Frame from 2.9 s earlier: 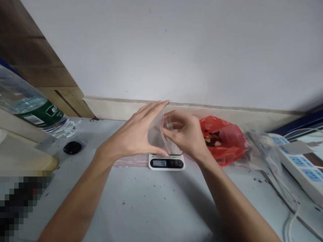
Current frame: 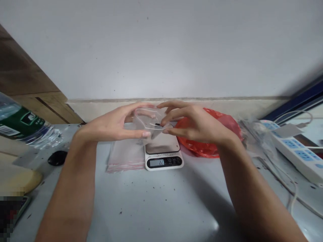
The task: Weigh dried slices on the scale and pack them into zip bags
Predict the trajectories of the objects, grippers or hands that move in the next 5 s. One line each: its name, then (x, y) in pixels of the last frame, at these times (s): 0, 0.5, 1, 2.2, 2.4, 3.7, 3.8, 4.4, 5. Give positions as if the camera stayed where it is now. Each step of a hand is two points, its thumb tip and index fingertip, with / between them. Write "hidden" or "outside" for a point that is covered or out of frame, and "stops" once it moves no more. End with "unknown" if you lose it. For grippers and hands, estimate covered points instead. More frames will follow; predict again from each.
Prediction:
clear zip bag: (148, 126) (168, 130) (177, 136) (173, 129) (173, 120) (179, 123) (178, 122) (177, 110) (241, 147)
bunch of dark dried slices: (153, 133) (170, 139) (177, 140) (169, 138) (165, 136) (172, 134) (173, 133) (166, 128) (211, 154)
left hand: (152, 132)/(156, 107) (168, 109)/(165, 113) (172, 116)/(178, 123) (169, 111)/(166, 115) (166, 99)/(163, 103) (167, 106)/(168, 112) (166, 106)/(168, 112) (168, 112)/(162, 107) (224, 133)/(223, 118)
right hand: (165, 130)/(159, 129) (175, 116)/(187, 122) (173, 119)/(180, 122) (179, 120)/(180, 122) (178, 121)/(187, 122) (179, 112)/(182, 118) (181, 111)/(183, 117) (191, 105)/(197, 107) (207, 150)/(211, 151)

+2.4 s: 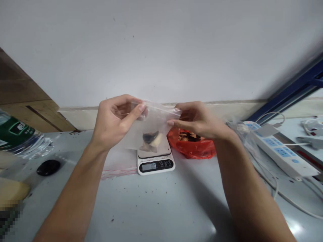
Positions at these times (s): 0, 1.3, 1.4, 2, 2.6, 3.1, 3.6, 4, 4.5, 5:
clear zip bag: (150, 128) (157, 130) (157, 129) (156, 118) (214, 149) (255, 137) (243, 143) (243, 139) stops
bunch of dark dried slices: (152, 141) (159, 138) (160, 137) (154, 133) (193, 156) hidden hidden hidden hidden hidden
left hand: (151, 107)/(149, 111) (153, 114)/(155, 119) (152, 113)/(154, 118) (155, 119)/(151, 113) (202, 136)/(199, 123) (219, 139)/(217, 139) (201, 140)/(197, 143) (164, 144)/(161, 151) (151, 140)/(152, 145) (143, 137)/(145, 140)
right hand: (163, 126)/(173, 127) (164, 118)/(169, 124) (166, 117)/(169, 122) (173, 112)/(180, 113) (192, 152)/(196, 153) (247, 145)/(239, 122) (226, 129)/(220, 119) (202, 131)/(199, 136) (183, 142)/(177, 132) (194, 137)/(183, 134)

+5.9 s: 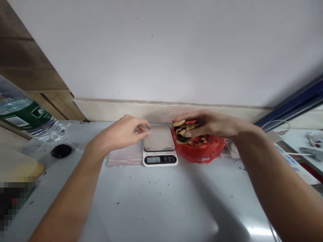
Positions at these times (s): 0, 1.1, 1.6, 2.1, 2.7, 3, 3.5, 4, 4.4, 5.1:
clear zip bag: (126, 153) (126, 153) (126, 153) (126, 153) (126, 153) (128, 151) (127, 144) (154, 134) (139, 136) (140, 139)
bunch of tan and brown dried slices: (184, 130) (162, 138) (161, 141) (161, 141) (161, 141) (161, 141) (161, 141) (161, 141) (162, 140) (164, 137)
left hand: (150, 132)/(149, 131) (148, 144)/(151, 133) (149, 142)/(148, 132) (144, 142)/(145, 132) (137, 144)/(136, 142) (123, 158)/(130, 153) (135, 133)/(135, 131) (163, 152)/(161, 109) (145, 146)/(147, 121) (146, 152)/(150, 128)
right hand: (183, 138)/(169, 127) (169, 141)/(160, 131) (178, 138)/(169, 130) (194, 138)/(184, 127) (200, 137)/(195, 134) (197, 127)/(192, 127) (146, 141)/(139, 138) (155, 127)/(160, 127) (170, 149)/(155, 134) (170, 137)/(167, 138)

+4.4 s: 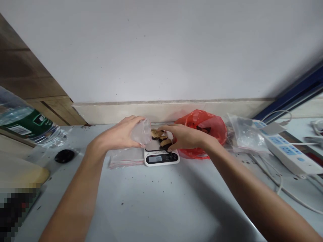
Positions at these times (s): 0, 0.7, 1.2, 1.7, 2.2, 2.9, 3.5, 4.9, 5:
clear zip bag: (139, 136) (140, 140) (140, 138) (141, 137) (136, 137) (134, 140) (136, 143) (152, 133) (155, 133)
bunch of tan and brown dried slices: (162, 138) (164, 136) (153, 123) (153, 131) (143, 131) hidden hidden (155, 137) (157, 140)
left hand: (145, 146)/(146, 121) (147, 151)/(150, 128) (157, 148)/(155, 128) (155, 147)/(154, 125) (149, 145)/(147, 120) (144, 150)/(147, 125) (143, 156)/(152, 132) (141, 118)/(140, 121) (143, 117)/(142, 122)
right hand: (171, 147)/(155, 134) (170, 135)/(167, 136) (162, 124)/(157, 129) (168, 126)/(161, 125) (161, 145)/(163, 145) (172, 153)/(170, 161) (162, 138)/(156, 146) (154, 122)/(162, 120) (155, 120)/(163, 118)

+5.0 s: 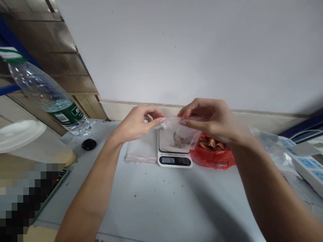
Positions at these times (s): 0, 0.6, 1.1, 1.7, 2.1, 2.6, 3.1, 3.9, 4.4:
clear zip bag: (179, 134) (176, 142) (179, 140) (230, 144) (271, 147) stops
bunch of tan and brown dried slices: (179, 140) (178, 148) (178, 147) (235, 138) (270, 133) (266, 135) stops
bunch of brown dried slices: hidden hidden hidden hidden hidden hidden (210, 139) (198, 131) (175, 136)
left hand: (166, 118)/(163, 122) (170, 124)/(168, 130) (165, 124)/(163, 130) (259, 122)/(248, 134) (239, 144)/(235, 151) (178, 137)/(169, 141) (172, 139)/(169, 143) (161, 138)/(159, 142) (153, 143)/(152, 142)
right hand: (179, 122)/(187, 121) (180, 124)/(180, 132) (196, 130)/(202, 137) (228, 141)/(221, 137) (265, 149)/(260, 131) (222, 140)/(220, 144) (213, 143)/(205, 143) (200, 131)/(195, 133) (197, 142)/(192, 142)

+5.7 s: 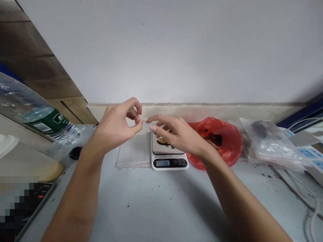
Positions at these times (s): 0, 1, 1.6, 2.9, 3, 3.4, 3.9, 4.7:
clear zip bag: (136, 140) (140, 134) (147, 139) (137, 134) (137, 139) (136, 148) (141, 145) (144, 141)
bunch of brown dried slices: (164, 140) (168, 138) hidden (166, 138) (159, 131) (159, 137) (164, 144) (154, 132)
left hand: (141, 121)/(139, 117) (151, 140)/(144, 122) (157, 150)/(156, 133) (146, 138)/(145, 123) unknown
right hand: (148, 127)/(144, 124) (175, 147)/(163, 136) unknown

